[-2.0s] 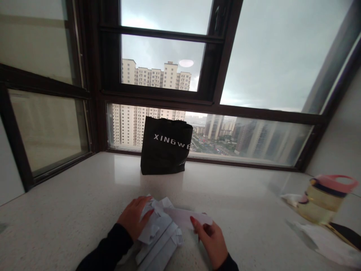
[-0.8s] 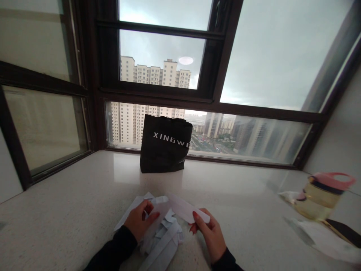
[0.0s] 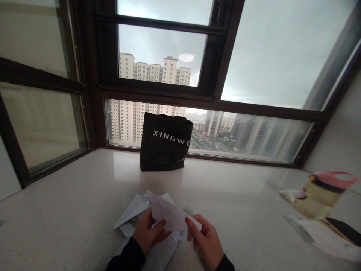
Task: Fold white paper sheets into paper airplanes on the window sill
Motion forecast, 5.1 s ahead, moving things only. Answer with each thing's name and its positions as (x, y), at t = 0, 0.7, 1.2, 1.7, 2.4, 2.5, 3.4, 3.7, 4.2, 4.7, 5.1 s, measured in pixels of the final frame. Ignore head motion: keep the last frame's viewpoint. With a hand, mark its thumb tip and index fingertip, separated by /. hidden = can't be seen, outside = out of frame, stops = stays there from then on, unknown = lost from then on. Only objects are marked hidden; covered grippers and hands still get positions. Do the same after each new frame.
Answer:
long folded white paper: (180, 215) (176, 219) (175, 219) (175, 220) (175, 228) (182, 218) (188, 211) (189, 209) (193, 205) (181, 233) (183, 226)
long folded white paper: (162, 242) (162, 242) (162, 242) (162, 242) (162, 242) (162, 242) (162, 242) (169, 241) (163, 227) (162, 242) (160, 245)
left hand: (167, 221)/(160, 211) (172, 233)/(170, 210) (171, 226)/(171, 212) (168, 223)/(170, 218) (171, 229)/(174, 218) (166, 223)/(169, 212) (169, 250)/(158, 242) (167, 241)/(161, 237) (163, 223)/(164, 227) (158, 223)/(160, 227) (161, 237)/(162, 214)
right hand: (187, 220)/(187, 230) (182, 226)/(183, 232) (181, 227)/(183, 233) (182, 227)/(183, 229) (184, 227)/(183, 230) (189, 220)/(189, 224) (198, 213)/(196, 215) (199, 212)/(197, 213) (200, 211)/(198, 210) (187, 234)/(182, 235) (189, 229)/(186, 231)

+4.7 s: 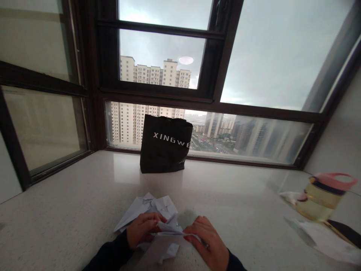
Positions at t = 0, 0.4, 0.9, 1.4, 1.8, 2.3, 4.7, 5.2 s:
long folded white paper: (182, 236) (183, 229) (175, 245) (180, 249) (181, 250) (179, 252) (198, 211) (201, 194)
left hand: (159, 225)/(161, 230) (162, 240)/(163, 216) (174, 267)/(179, 230) (169, 259)/(176, 247) (171, 265)/(168, 250) (169, 268)/(163, 253) (167, 228)/(163, 233) unknown
right hand: (187, 237)/(183, 238) (190, 231)/(186, 234) (175, 253)/(176, 250) (177, 257)/(179, 241) (182, 254)/(185, 250) (181, 256)/(183, 254) (207, 213)/(209, 216) (209, 191)/(208, 189)

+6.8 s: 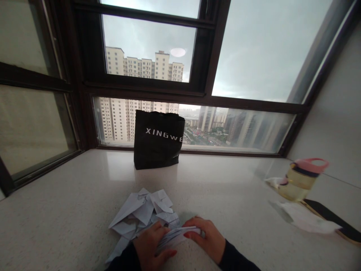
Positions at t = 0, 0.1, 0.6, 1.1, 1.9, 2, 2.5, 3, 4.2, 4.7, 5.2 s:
long folded white paper: (179, 235) (179, 234) (184, 236) (183, 240) (182, 235) (182, 235) (183, 236) (183, 233) (194, 181) stops
left hand: (175, 249)/(172, 233) (174, 246)/(172, 238) (171, 247)/(171, 242) (172, 253)/(173, 247) (169, 242)/(164, 243) (169, 240)/(162, 243) stops
right hand: (185, 233)/(182, 232) (186, 233)/(183, 233) (188, 257)/(182, 221) (186, 256)/(181, 222) (186, 237)/(190, 243) (187, 237)/(191, 243) (187, 238)/(191, 245) (189, 236)/(189, 231) (205, 177)/(204, 174) (196, 182)/(195, 179) (173, 237)/(169, 216)

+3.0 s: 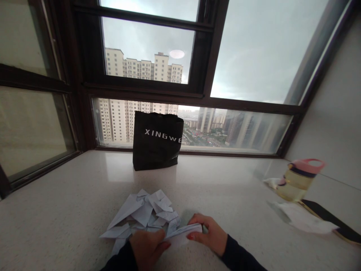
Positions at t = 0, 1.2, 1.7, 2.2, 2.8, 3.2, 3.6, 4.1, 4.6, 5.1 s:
long folded white paper: (182, 234) (193, 182) stops
square folded white paper: (161, 200) (161, 200) (161, 200) (161, 200) (161, 200) (161, 200) (161, 201) (171, 216) (167, 223) (167, 229)
right hand: (187, 237)/(188, 233) (204, 177)/(203, 175) (195, 182)/(194, 180) (172, 239)/(167, 217) (173, 230)/(169, 221) (175, 223)/(171, 217) (165, 198)/(167, 196) (179, 213)/(181, 218) (176, 219)/(176, 223) (172, 233)/(171, 217)

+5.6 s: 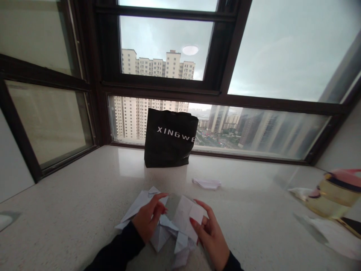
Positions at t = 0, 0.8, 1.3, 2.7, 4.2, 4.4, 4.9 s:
white paper airplane: (136, 205) (149, 185) (133, 199) stops
square folded white paper: (190, 218) (190, 218) (192, 219) (200, 210) hidden (200, 212) (201, 217)
small square folded white paper: (158, 197) (158, 197) (155, 199) (173, 207) (170, 214) (171, 215) (176, 222)
left hand: (161, 213)/(168, 199) (146, 192)/(151, 189) (146, 202)/(155, 192) (161, 213)/(165, 211) (167, 213)/(166, 203) (169, 215)/(171, 205) (172, 225)/(178, 217)
right hand: (193, 222)/(195, 204) (194, 219)/(195, 203) (198, 216)/(198, 204) (204, 213)/(206, 199) unknown

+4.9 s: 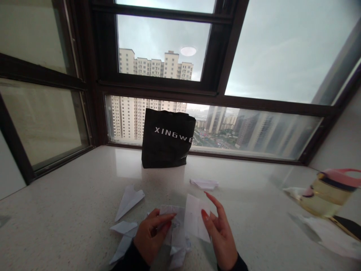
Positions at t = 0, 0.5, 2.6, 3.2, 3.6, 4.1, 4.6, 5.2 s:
square folded white paper: (197, 218) (191, 231) (181, 231) (147, 189) (143, 187) (145, 190) (165, 211) (175, 221)
small square folded white paper: (172, 224) (166, 216) (173, 230) hidden hidden hidden hidden hidden
triangular folded white paper: (161, 224) (161, 224) (161, 224) (158, 225) (164, 199) (155, 203) stops
diamond-shaped folded white paper: (150, 232) (150, 232) (150, 232) (150, 232) (150, 232) (149, 228) (181, 231) (184, 237)
left hand: (168, 226)/(174, 217) (168, 223)/(170, 210) (176, 235)/(177, 218) (143, 194)/(146, 186) (140, 192)/(142, 184) (142, 194)/(144, 186) (163, 215)/(169, 210) (177, 234)/(172, 211)
right hand: (204, 215)/(206, 196) (200, 223)/(198, 202) (189, 226)/(196, 201) (177, 235)/(171, 217) (173, 204)/(168, 203) (156, 241)/(152, 245) (194, 223)/(187, 218) (195, 224)/(194, 213)

